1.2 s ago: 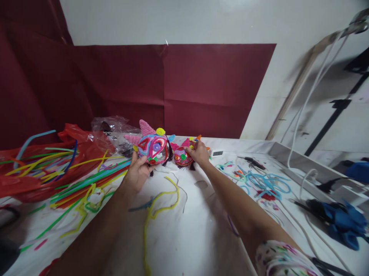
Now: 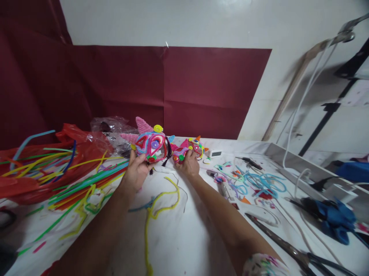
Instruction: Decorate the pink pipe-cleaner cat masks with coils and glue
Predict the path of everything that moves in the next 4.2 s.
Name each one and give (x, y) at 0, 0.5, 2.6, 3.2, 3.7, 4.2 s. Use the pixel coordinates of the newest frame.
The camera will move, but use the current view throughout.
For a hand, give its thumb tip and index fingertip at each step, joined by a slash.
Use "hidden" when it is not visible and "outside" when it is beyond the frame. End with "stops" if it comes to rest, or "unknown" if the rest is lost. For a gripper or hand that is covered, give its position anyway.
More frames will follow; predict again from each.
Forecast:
light pink cat mask with purple eyes: (151, 145) (146, 144) (204, 163) (204, 156) stops
left hand: (146, 153)/(141, 144) (142, 151)/(137, 142) (206, 172)/(189, 151) (206, 160)/(194, 154) (204, 162)/(192, 157) (202, 162)/(190, 156)
right hand: (177, 163)/(186, 153) (174, 159)/(183, 151) (210, 175)/(208, 166) (209, 163)/(210, 159) (208, 162)/(209, 159) (207, 161)/(211, 160)

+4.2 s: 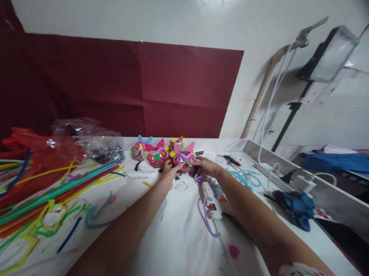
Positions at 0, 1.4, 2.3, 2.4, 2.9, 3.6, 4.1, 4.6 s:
long bent yellow pipe cleaner: (148, 184) (148, 184) (148, 184) (148, 184) (148, 184) (141, 214) (143, 225) (137, 234)
right hand: (187, 163)/(192, 161) (207, 165)/(209, 162) outside outside outside (263, 275)/(253, 270) (174, 257)/(169, 269) (154, 211)/(150, 222)

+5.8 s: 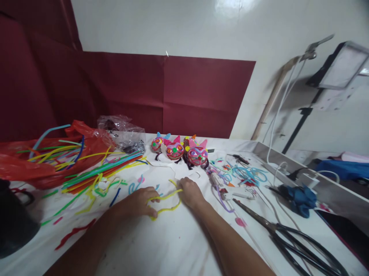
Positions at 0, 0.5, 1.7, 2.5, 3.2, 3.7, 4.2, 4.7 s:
long bent yellow pipe cleaner: (165, 209) (164, 208) (177, 202) (177, 198) (179, 198) (179, 199) (182, 198) (183, 198)
left hand: (159, 214)/(157, 207) (152, 210)/(151, 209) (181, 170)/(183, 174) (189, 170)/(188, 178) (192, 166)/(194, 170) (190, 168)/(193, 174) (192, 166)/(196, 172) (193, 165)/(199, 168)
right hand: (181, 187)/(178, 189) (182, 189)/(179, 188) (189, 176)/(188, 180) (195, 179)/(191, 182) (195, 166)/(196, 168) (192, 169)/(191, 174) (196, 167)/(197, 174) (196, 165)/(197, 173)

